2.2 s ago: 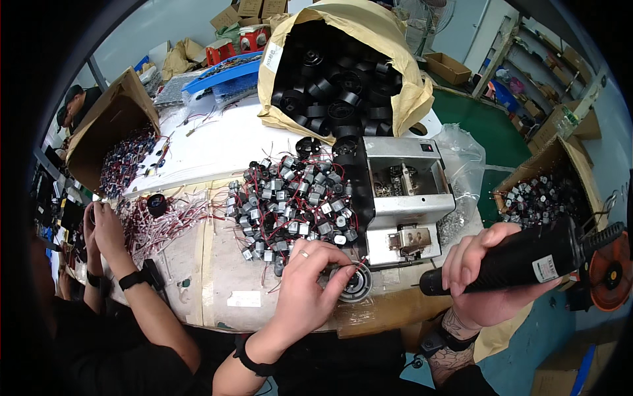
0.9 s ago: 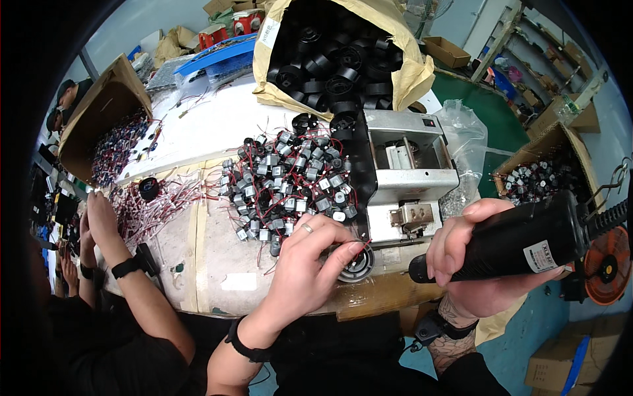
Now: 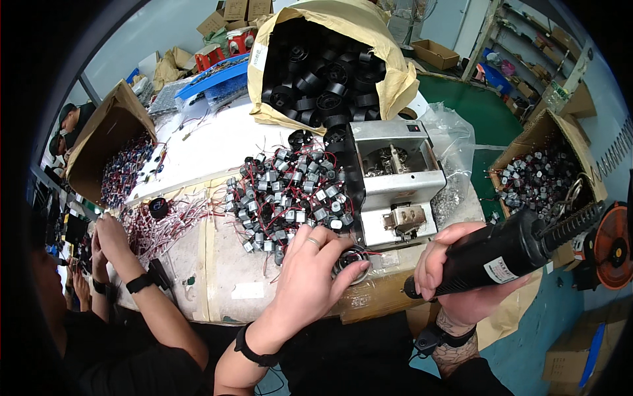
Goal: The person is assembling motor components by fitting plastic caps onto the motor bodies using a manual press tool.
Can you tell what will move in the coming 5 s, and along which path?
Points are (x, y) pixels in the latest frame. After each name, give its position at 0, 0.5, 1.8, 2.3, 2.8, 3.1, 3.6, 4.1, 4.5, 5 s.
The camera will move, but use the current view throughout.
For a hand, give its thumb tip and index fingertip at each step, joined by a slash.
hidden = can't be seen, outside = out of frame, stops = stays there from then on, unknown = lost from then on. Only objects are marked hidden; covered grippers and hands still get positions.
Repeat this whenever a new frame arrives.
black electric screwdriver: (483, 259) (490, 253) (447, 214) (434, 224) (434, 222) (524, 274) hidden hidden hidden hidden
round black plastic cap: (350, 265) (350, 265) (351, 265) (351, 265) (350, 264) (350, 266) (241, 225) (179, 196) stops
left hand: (356, 264)/(350, 244) (347, 258)/(348, 252) (355, 263)/(346, 246) (357, 264)/(348, 249) (357, 262)/(346, 245) (363, 282)/(345, 236) (209, 163)/(183, 144) (291, 101)/(291, 95) (357, 229)/(349, 203) (386, 274)/(354, 228)
right hand: (538, 276)/(438, 232) (546, 274)/(432, 224) (536, 239)/(392, 183) (515, 235)/(389, 195) (512, 238)/(380, 200) (569, 320)/(535, 257) unknown

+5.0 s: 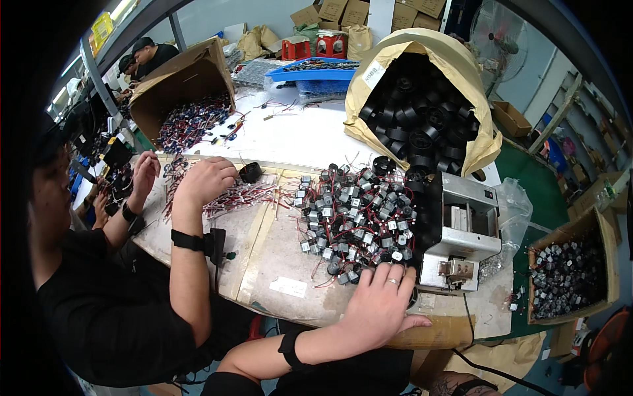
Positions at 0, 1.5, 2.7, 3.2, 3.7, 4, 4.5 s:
black electric screwdriver: hidden outside (524, 286) (523, 299) (530, 288) (511, 283) (493, 294)
round black plastic cap: (409, 295) (397, 296) (402, 301) (403, 298) (399, 296) (398, 297) (405, 299)
small motor with red and black wires: hidden (408, 281) hidden (404, 295) (399, 294) (398, 296) hidden
left hand: (424, 312)/(413, 264) (417, 273)/(424, 267) (403, 296)/(413, 290) (406, 294)/(409, 279) (405, 291)/(408, 274) (404, 292)/(406, 277) (411, 292)/(411, 277)

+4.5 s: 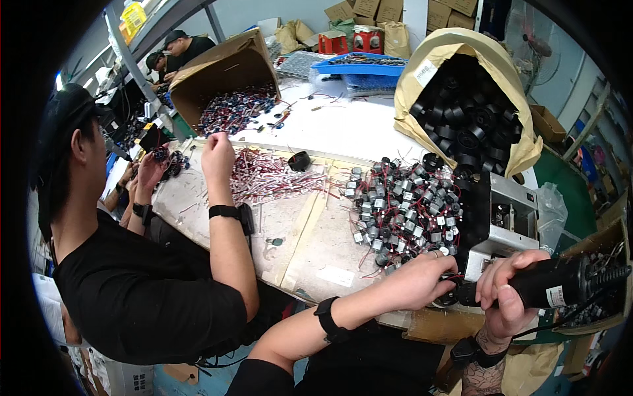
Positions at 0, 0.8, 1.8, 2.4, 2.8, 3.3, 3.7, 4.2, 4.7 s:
black electric screwdriver: (534, 285) (529, 304) (522, 305) (521, 308) (521, 306) (520, 301) (511, 300) (508, 297) (513, 294)
round black plastic cap: (447, 292) (317, 171) (322, 164) stops
round black plastic cap: hidden hidden (468, 195) (441, 287) stops
left hand: (452, 286)/(453, 271) (316, 162)/(311, 161) (473, 215)/(477, 167) (441, 288)/(445, 251) (351, 184)/(353, 170) (413, 201)/(418, 191) (422, 77)/(407, 63) (401, 72)/(401, 69) (370, 64)/(374, 60)
right hand: (500, 289)/(523, 257) (511, 306)/(523, 280) (500, 303)/(516, 281) (498, 307)/(515, 285) (494, 305)/(513, 283) (488, 303)/(506, 281) (481, 298)/(498, 281) (484, 294)/(499, 279) (486, 293)/(499, 275)

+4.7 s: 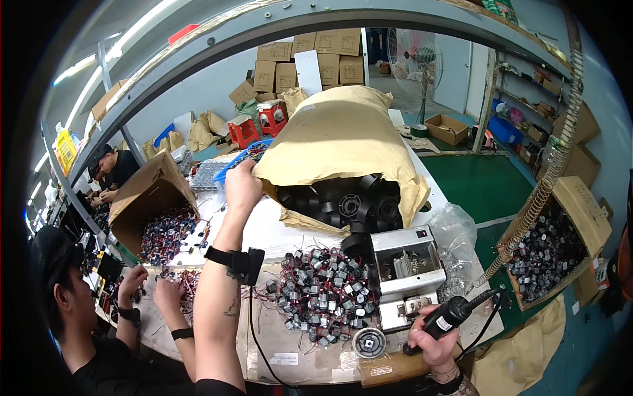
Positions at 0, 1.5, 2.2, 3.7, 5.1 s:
black electric screwdriver: (441, 321) (448, 325) (449, 324) (453, 318) (456, 320)
round black plastic cap: (369, 343) (369, 343) (369, 343) (368, 342) (250, 277)
left hand: (252, 175)/(255, 169) (323, 335)/(320, 323) (372, 328)/(362, 324) (370, 341)/(362, 329) (246, 274)/(242, 272)
right hand: (411, 332)/(421, 312) (416, 338)/(428, 312) (414, 337)/(425, 312) (403, 339)/(421, 294) (428, 333)/(439, 302)

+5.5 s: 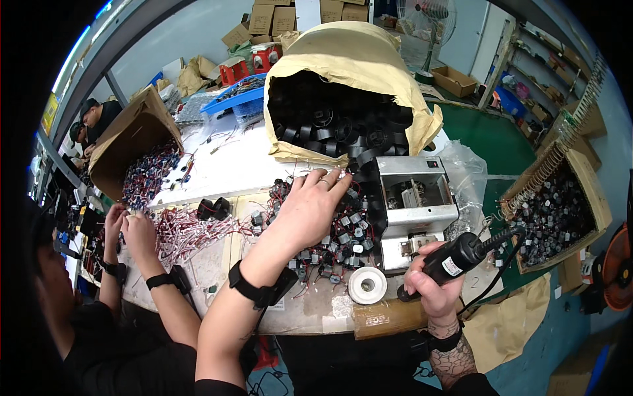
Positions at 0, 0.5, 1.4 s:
round black plastic cap: (351, 235) (373, 284) (369, 283)
left hand: (325, 211)/(343, 176) (379, 303)/(373, 280) (304, 244)/(303, 241)

